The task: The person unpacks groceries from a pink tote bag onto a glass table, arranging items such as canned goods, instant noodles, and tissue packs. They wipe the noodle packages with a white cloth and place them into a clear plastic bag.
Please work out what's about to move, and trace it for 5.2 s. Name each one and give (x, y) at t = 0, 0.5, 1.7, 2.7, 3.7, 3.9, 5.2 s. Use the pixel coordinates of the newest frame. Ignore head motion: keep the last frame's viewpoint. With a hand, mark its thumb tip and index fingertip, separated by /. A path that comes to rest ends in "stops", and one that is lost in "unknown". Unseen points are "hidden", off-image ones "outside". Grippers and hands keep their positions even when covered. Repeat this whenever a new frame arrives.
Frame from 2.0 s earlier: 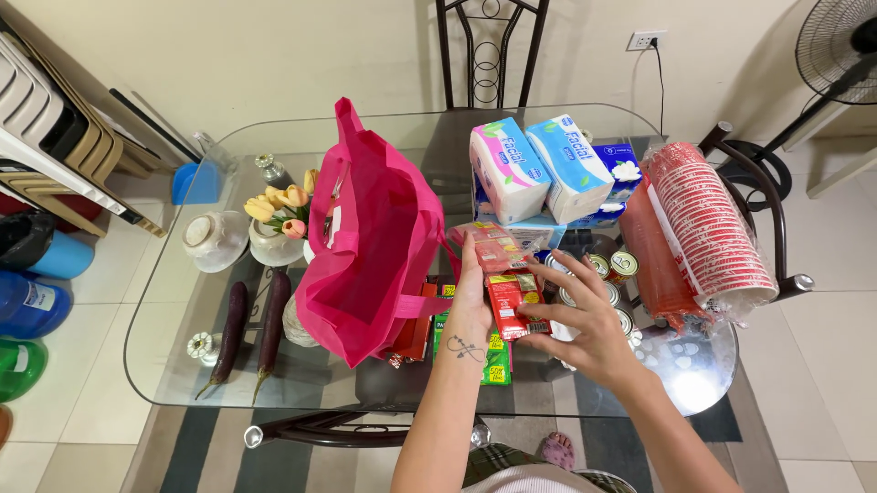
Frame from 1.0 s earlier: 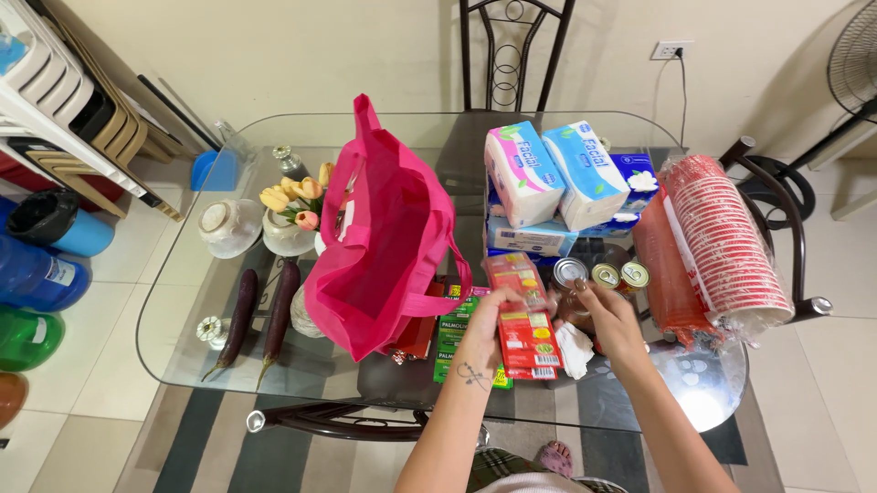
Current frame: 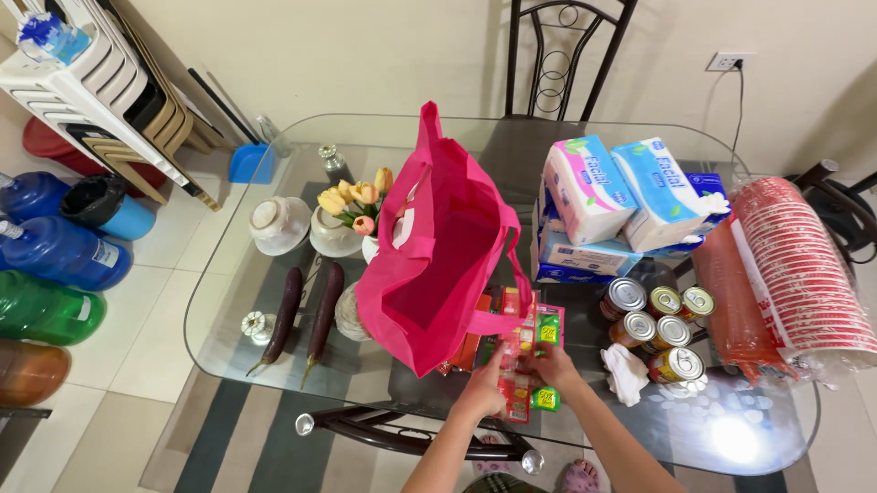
crumpled white cloth: (625, 373) (625, 373) (625, 373) (617, 325) (668, 327) hidden hidden
bunch of red coffee sticks: (460, 355) hidden (562, 335) (567, 346) (669, 350) (720, 335) (666, 377)
orange-red coffee stick package: (476, 322) (476, 322) (582, 248) (580, 284) (654, 325) stops
left hand: (503, 408)/(502, 340) (488, 359)/(450, 323) (552, 348)/(539, 333) (559, 348)/(572, 344) (661, 391)/(617, 325) (679, 391)/(633, 320) (629, 374)/(623, 322)
right hand: (520, 356)/(520, 349) (541, 345)/(538, 338) (574, 255)/(608, 233) (621, 342)/(618, 325) (676, 313)/(663, 307) (670, 326)/(659, 318) (642, 316)/(618, 293)

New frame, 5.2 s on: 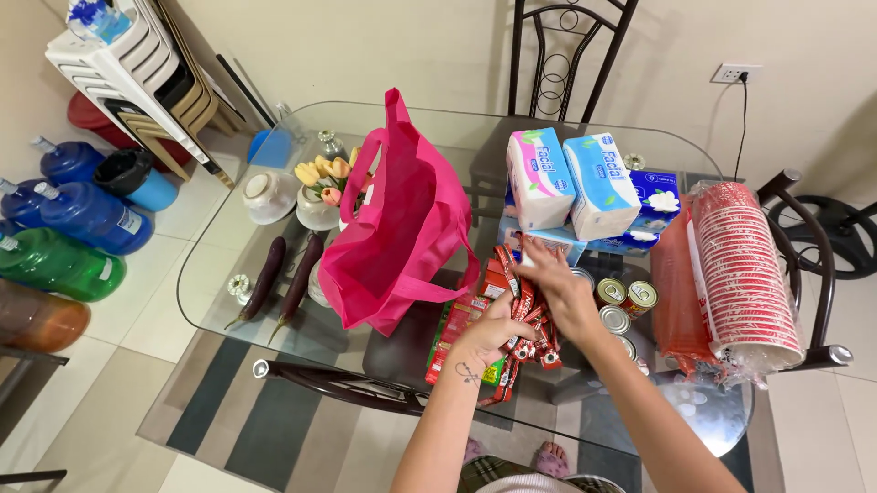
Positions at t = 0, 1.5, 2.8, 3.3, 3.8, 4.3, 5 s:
crumpled white cloth: hidden (608, 269) (546, 297) (549, 289) (549, 268) (525, 275) (528, 258)
bunch of red coffee sticks: (525, 318) (549, 348) stops
red coffee stick sachet: hidden (559, 276) (532, 272) (538, 256) (541, 249) (483, 230) (497, 225)
left hand: (535, 333)/(540, 288) (520, 371)/(515, 366) (542, 285)/(547, 283) (550, 264)/(533, 239) (551, 248)/(548, 242) (458, 207)/(454, 198) (521, 239)/(522, 224)
right hand: (543, 278)/(522, 256) (590, 264)/(606, 252) (540, 258)/(557, 255) (563, 245)/(554, 244) (572, 242)/(558, 235) (509, 258)/(514, 266) (541, 253)/(531, 250)

